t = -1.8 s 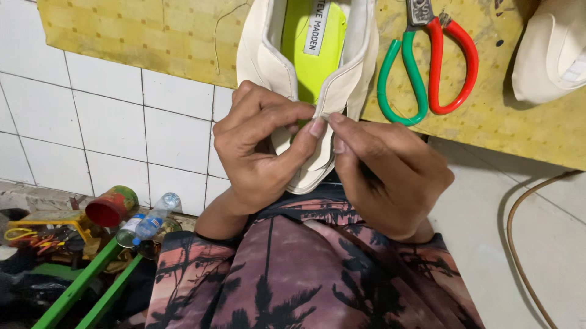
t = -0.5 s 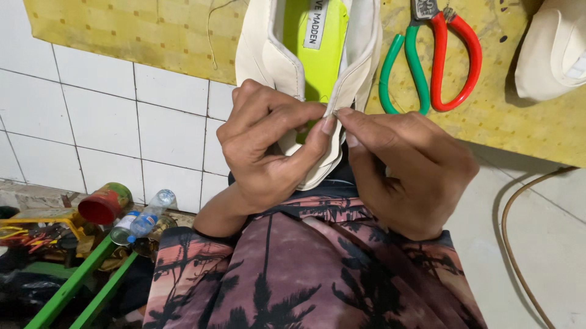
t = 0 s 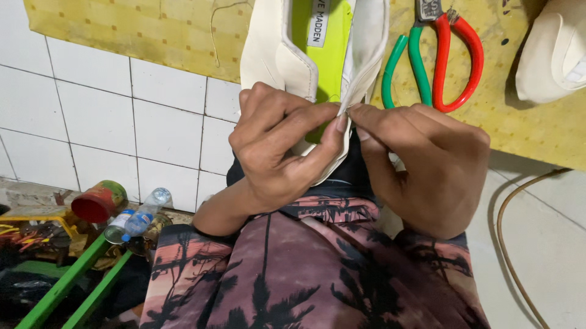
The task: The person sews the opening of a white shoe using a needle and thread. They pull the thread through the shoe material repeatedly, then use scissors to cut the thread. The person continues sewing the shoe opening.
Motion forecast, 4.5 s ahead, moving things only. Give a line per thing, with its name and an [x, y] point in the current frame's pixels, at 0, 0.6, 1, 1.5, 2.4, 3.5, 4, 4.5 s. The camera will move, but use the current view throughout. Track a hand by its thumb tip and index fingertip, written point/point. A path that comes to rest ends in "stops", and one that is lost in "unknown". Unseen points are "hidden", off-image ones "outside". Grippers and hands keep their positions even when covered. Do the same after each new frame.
white shoe with lime insole: [313, 64] [312, 57] [310, 58] [319, 57] [323, 53] [353, 60] [357, 63] [337, 59]
needle and white thread: [347, 110] hidden hidden hidden [346, 118] [448, 117] [449, 117] hidden
left hand: [340, 109]/[339, 112] [347, 109]/[344, 113] [345, 110]/[340, 112] [348, 126]/[346, 115] [356, 111]/[365, 112] [376, 119]/[370, 137] [384, 116]/[380, 132] [387, 123]/[378, 120]
right hand: [371, 121]/[351, 113] [373, 109]/[353, 101] [359, 109]/[351, 97] [377, 114]/[402, 99] [387, 108]/[392, 108] [471, 124]/[459, 125] [466, 128]/[458, 134] [434, 156]/[421, 132]

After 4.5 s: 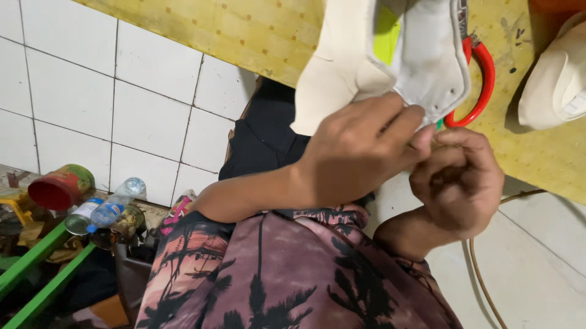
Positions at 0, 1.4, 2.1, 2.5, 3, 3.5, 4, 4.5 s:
white shoe with lime insole: [383, 59] [302, 77] outside outside [270, 29] [291, 14] outside outside
needle and white thread: hidden [306, 126] outside [246, 5] [252, 1] outside outside outside
left hand: [427, 127]/[413, 124] [271, 129]/[286, 130] outside/[270, 19] [215, 31]/[277, 55] [170, 2]/[223, 46] outside/[235, 36] outside/[242, 33] outside/[242, 38]
right hand: [455, 164]/[441, 140] [345, 188]/[310, 149] [399, 46]/[408, 28] outside [294, 9]/[304, 29] [304, 11]/outside [293, 28]/[321, 41] [338, 53]/[312, 63]

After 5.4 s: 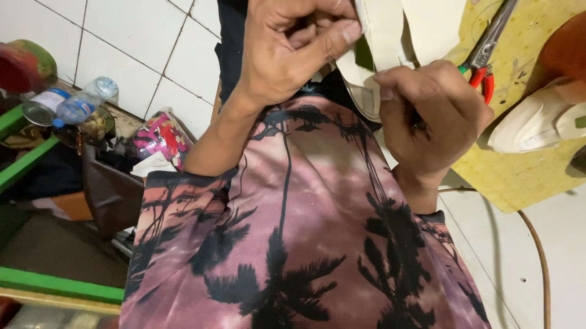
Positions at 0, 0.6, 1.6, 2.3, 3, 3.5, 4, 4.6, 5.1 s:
white shoe with lime insole: [394, 38] [395, 38] [387, 40] [380, 27] [373, 20] [373, 21] [372, 38] [384, 51] [383, 58]
needle and white thread: [341, 5] [341, 3] [392, 76] [390, 32] [366, 26] [364, 27] [367, 26] hidden hidden
left hand: [359, 28]/[357, 26] [359, 27]/[357, 28] [370, 37]/[358, 49] [364, 30]/[355, 39] [360, 28]/[348, 39] [360, 29]/[349, 42] [363, 30]/[351, 42] [375, 25]/[357, 50] [369, 26]/[352, 51]
right hand: [396, 72]/[379, 80] [390, 75]/[375, 77] [399, 92]/[398, 87] [384, 62]/[381, 43] [386, 46]/[371, 27] [386, 44]/[368, 29] [398, 37]/[371, 26] [419, 10]/[454, 26] [427, 2]/[418, 31]

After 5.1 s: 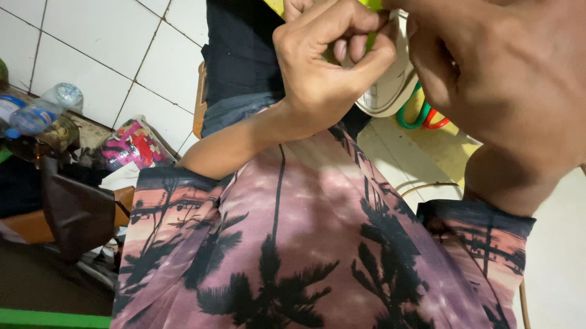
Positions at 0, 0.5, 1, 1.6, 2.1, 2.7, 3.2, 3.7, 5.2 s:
white shoe with lime insole: [392, 59] [387, 67] [391, 64] [391, 42] [399, 29] [423, 27] [424, 14] [424, 16] [398, 17]
needle and white thread: hidden [393, 15] [404, 15] [418, 15] [418, 19] [426, 22] [426, 40] [419, 40] [349, 33]
left hand: [382, 29]/[368, 52] [384, 26]/[374, 51] [392, 20]/[383, 37] [381, 53]/[382, 63] [397, 35]/[409, 22] [412, 12]/[400, 16] [405, 26]/[390, 47] [401, 27]/[386, 48] outside/[310, 5]
right hand: [430, 9]/[422, 35] [422, 5]/[402, 14] unknown

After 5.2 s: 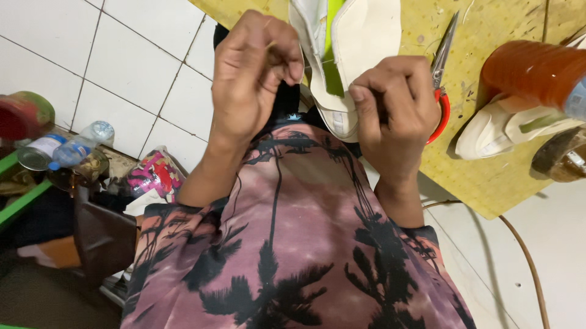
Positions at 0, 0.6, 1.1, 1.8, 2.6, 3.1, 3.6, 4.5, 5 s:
white shoe with lime insole: [350, 53] [350, 54] [350, 53] [349, 57] [345, 55] [334, 55] [330, 57] stops
needle and white thread: [311, 68] [337, 79] [345, 73] [346, 73] [341, 68] [341, 72] [342, 69] [327, 62] [326, 62]
left hand: [265, 40]/[280, 50] [327, 39]/[314, 73] [327, 59]/[327, 62] [331, 62]/[324, 66] [317, 62]/[316, 63] [326, 68]/[323, 69] [322, 64]/[318, 62] stops
right hand: [361, 76]/[362, 84] [365, 88]/[346, 91] [369, 80]/[359, 81] [368, 77]/[358, 81] [363, 75]/[360, 76] [354, 88]/[356, 81] [361, 108]/[358, 80] [347, 88]/[334, 66] [344, 87]/[332, 65]

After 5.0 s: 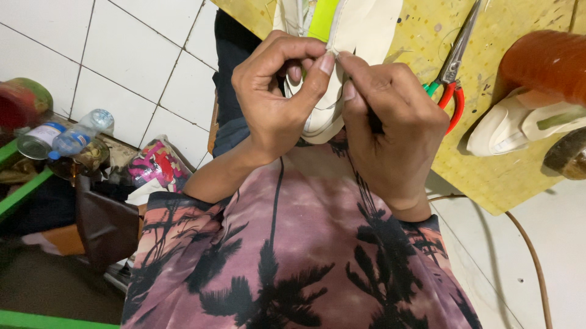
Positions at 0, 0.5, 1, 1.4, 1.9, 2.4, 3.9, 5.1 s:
white shoe with lime insole: [339, 44] [340, 44] [340, 45] [339, 43] [339, 40] [338, 38] [355, 35] [366, 34]
needle and white thread: [335, 53] [338, 53] [340, 54] [346, 55] hidden hidden hidden [370, 106]
left hand: [328, 54]/[326, 54] [332, 55]/[329, 56] [334, 56]/[332, 58] [341, 58]/[339, 61] [343, 64]/[346, 76] [349, 61]/[345, 79] [383, 70]/[389, 65] [389, 55]/[378, 66]
right hand: [355, 81]/[342, 56] [362, 81]/[346, 57] [366, 83]/[345, 58] [373, 73]/[355, 62] [376, 60]/[352, 41] [381, 51]/[361, 48] [403, 70]/[401, 74] [390, 114]/[395, 94]

